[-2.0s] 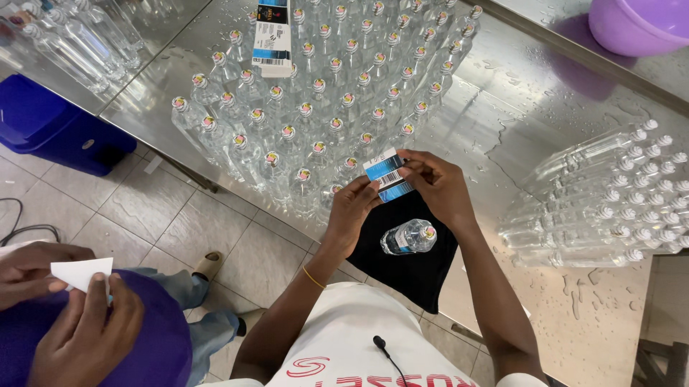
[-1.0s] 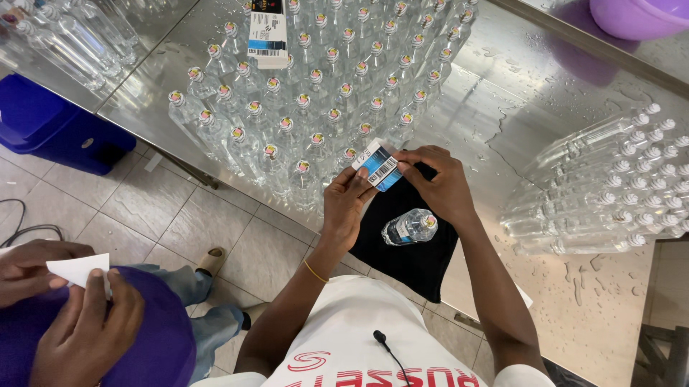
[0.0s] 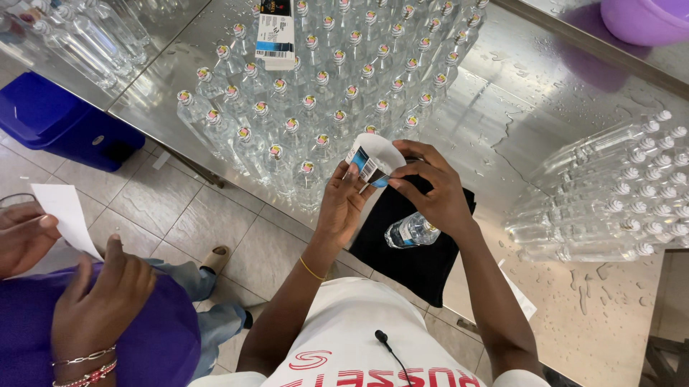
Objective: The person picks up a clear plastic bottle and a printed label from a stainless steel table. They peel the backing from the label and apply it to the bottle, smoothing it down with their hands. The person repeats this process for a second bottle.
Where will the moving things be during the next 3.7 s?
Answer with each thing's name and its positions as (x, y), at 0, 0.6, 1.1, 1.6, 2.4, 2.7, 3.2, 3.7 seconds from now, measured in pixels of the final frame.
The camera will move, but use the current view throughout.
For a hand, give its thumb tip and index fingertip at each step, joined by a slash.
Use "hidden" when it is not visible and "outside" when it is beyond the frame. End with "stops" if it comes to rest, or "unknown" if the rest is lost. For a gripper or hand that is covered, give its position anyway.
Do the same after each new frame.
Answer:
blue, black and white printed label: (375, 161) (366, 164) (359, 168) (352, 173) (363, 174) (375, 179) (402, 190) (415, 196)
left hand: (354, 171)/(359, 166) (347, 171)/(351, 163) (347, 179)/(352, 172) (343, 188)/(345, 178) (344, 192)/(354, 178) (360, 199)/(366, 185) (385, 212)/(391, 201) (407, 221)/(406, 202)
right hand: (392, 185)/(393, 181) (393, 183)/(391, 180) (373, 178)/(377, 175) (365, 177)/(369, 176) (379, 176)/(382, 172) (396, 178)/(391, 173) (424, 193)/(420, 188) (436, 203)/(434, 195)

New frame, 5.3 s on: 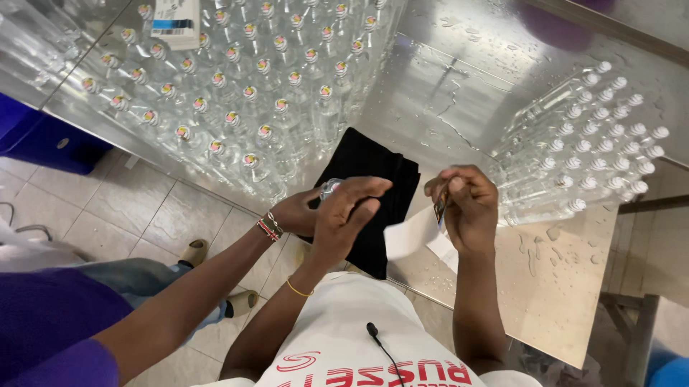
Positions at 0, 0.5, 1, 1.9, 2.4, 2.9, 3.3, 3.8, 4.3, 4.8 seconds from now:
blue, black and white printed label: (418, 228) (423, 246) (396, 183) (384, 176) (411, 190) (498, 215) (482, 235) (440, 214) (471, 238) (428, 217)
small white backing rectangle: hidden hidden hidden hidden hidden hidden hidden (462, 225) (460, 235) (499, 260)
left hand: (350, 198)/(360, 188) (416, 192)/(419, 188) (390, 171)/(393, 153) (378, 167)/(384, 156) (388, 170)/(395, 165) (435, 184)/(440, 180) (483, 213)/(484, 213) (474, 221)/(476, 221) (473, 230)/(474, 229) (418, 210)/(423, 211)
right hand: (451, 183)/(442, 179) (409, 193)/(388, 167) (409, 183)/(407, 172) (392, 175)/(389, 167) (401, 180)/(396, 173) (517, 216)/(518, 207) (501, 219)/(505, 208) (489, 231)/(486, 224) (484, 239)/(482, 236) (515, 262)/(506, 263)

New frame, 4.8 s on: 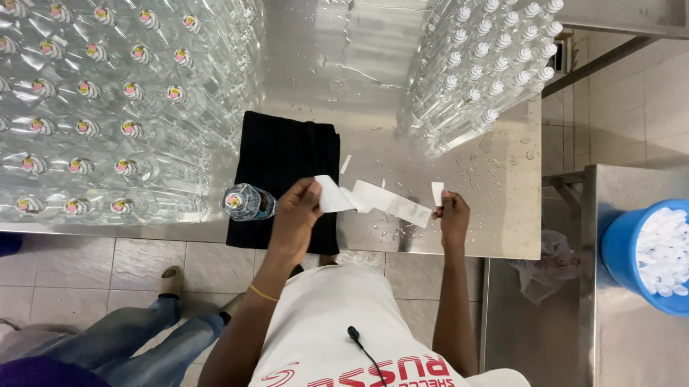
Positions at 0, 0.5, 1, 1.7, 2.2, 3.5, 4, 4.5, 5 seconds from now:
blue, black and white printed label: (333, 195) (326, 195) (325, 168) (244, 192) (131, 273) (134, 260) (153, 233) (184, 208) (240, 177)
clear plastic water bottle: (249, 202) (249, 202) (249, 202) (249, 203) (249, 204) (385, 102) stops
clear plastic water bottle: hidden hidden hidden hidden hidden (206, 118) (280, 170) (286, 193) (290, 194)
curled white backing paper: hidden (368, 192) (334, 196) (422, 192) (407, 194) stops
small white backing rectangle: (437, 193) (383, 178) (365, 205) (445, 195) (431, 195) stops
left hand: (318, 192)/(327, 189) (299, 193)/(311, 192) (301, 189)/(315, 183) (197, 192)/(216, 174) (59, 292)/(79, 279) (102, 264)/(119, 261) (128, 230)/(141, 231) (166, 199)/(176, 205) (195, 181)/(236, 177)
right hand: (445, 196)/(437, 199) (397, 195)/(384, 190) (366, 199)/(358, 198) (440, 203)/(459, 193) (239, 233)/(257, 182) (168, 135)/(200, 101) (239, 188)/(279, 170) (257, 206)/(293, 188) (257, 181)/(254, 170)

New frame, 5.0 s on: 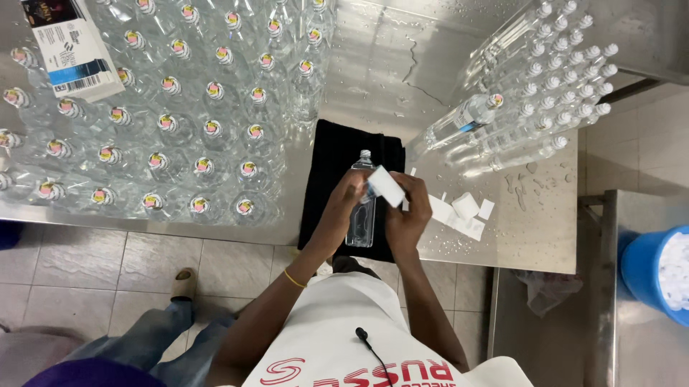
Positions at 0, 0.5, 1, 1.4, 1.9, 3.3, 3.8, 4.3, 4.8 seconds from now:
blue, black and white printed label: (384, 186) (422, 173) (414, 181) (368, 165) (374, 180) (369, 171) stops
left hand: (356, 188)/(375, 186) (387, 197)/(384, 197) (410, 189)/(402, 182) (369, 176)/(364, 173) (351, 187)/(346, 184) (351, 174)/(343, 177) (351, 173)/(343, 176) (352, 171)/(347, 179) (360, 170)/(359, 175)
right hand: (392, 191)/(396, 181) (456, 174)/(456, 168) (426, 176)/(433, 143) (431, 204)/(398, 212) (397, 178)/(399, 193) (391, 169)/(390, 182) (390, 167)/(392, 183) (386, 171)/(388, 186) (390, 174)/(387, 184)

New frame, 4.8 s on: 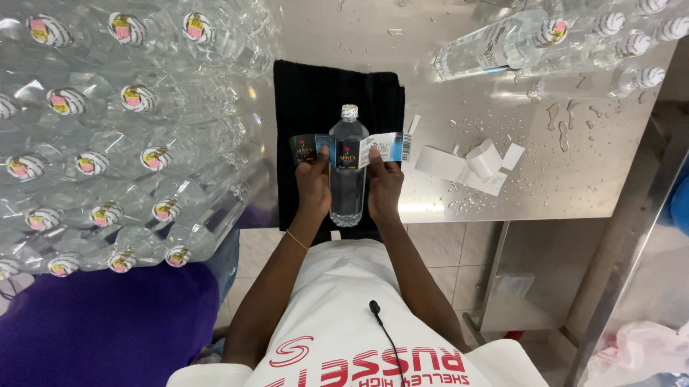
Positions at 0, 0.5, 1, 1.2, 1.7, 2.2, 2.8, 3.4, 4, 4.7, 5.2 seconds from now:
blue, black and white printed label: (348, 152) (350, 156) (356, 167) (355, 171) (355, 168) (351, 165) (373, 165) (373, 166) (354, 172) (352, 175) (352, 167)
clear plastic water bottle: (348, 169) (348, 161) (352, 179) (350, 179) (352, 177) (358, 175) (355, 181) (353, 179) (356, 177) (357, 178) (358, 168)
left hand: (333, 148)/(333, 154) (332, 161)/(317, 158) (334, 187)/(330, 178) (335, 189)/(331, 179) (334, 189)/(333, 160) (358, 224)/(325, 183) (384, 226)/(353, 161) (368, 216)/(340, 163) (360, 202)/(344, 166) (361, 199)/(340, 164) (347, 181)/(343, 137)
right hand: (374, 151)/(372, 163) (380, 155)/(382, 154) (382, 176)/(379, 166) (385, 184)/(381, 154) (384, 184)/(387, 155) (339, 201)/(362, 146) (361, 176)/(353, 150) (378, 226)/(394, 177) (344, 226)/(375, 162) (391, 209)/(344, 167) (357, 224)/(377, 164)

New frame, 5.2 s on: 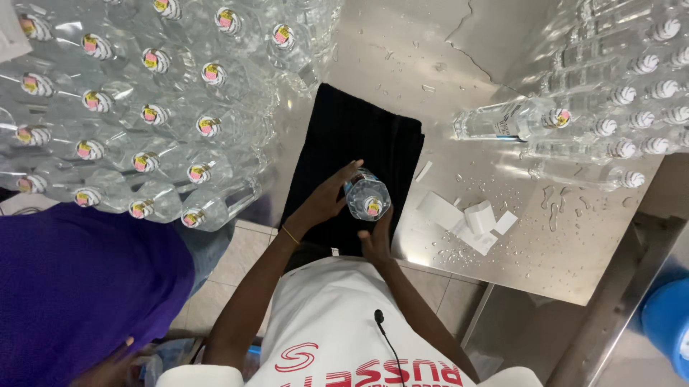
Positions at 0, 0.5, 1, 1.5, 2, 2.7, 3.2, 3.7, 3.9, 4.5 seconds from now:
blue, black and white printed label: (364, 189) (387, 164) (330, 199) (324, 203) (326, 205) (330, 205) (329, 212) (330, 214) (328, 217) (300, 224)
clear plastic water bottle: (366, 195) (384, 169) (326, 227) (320, 231) (321, 235) (325, 233) (325, 240) (325, 238) (323, 241) (302, 238)
left hand: (355, 201)/(363, 161) (352, 210)/(354, 184) (327, 213)/(327, 166) (321, 294)/(310, 230) (321, 298)/(310, 234) (320, 298)/(312, 236) (326, 296)/(315, 231) (326, 296)/(307, 231) (323, 292)/(306, 231) (316, 263)/(308, 230)
right hand: (355, 239)/(386, 192) (361, 192)/(373, 170) (336, 232)/(322, 210) (353, 234)/(321, 209) (349, 244)/(323, 211) (355, 239)/(323, 212) (338, 260)/(330, 216) (341, 256)/(313, 228) (333, 259)/(312, 228) (304, 263)/(307, 214)

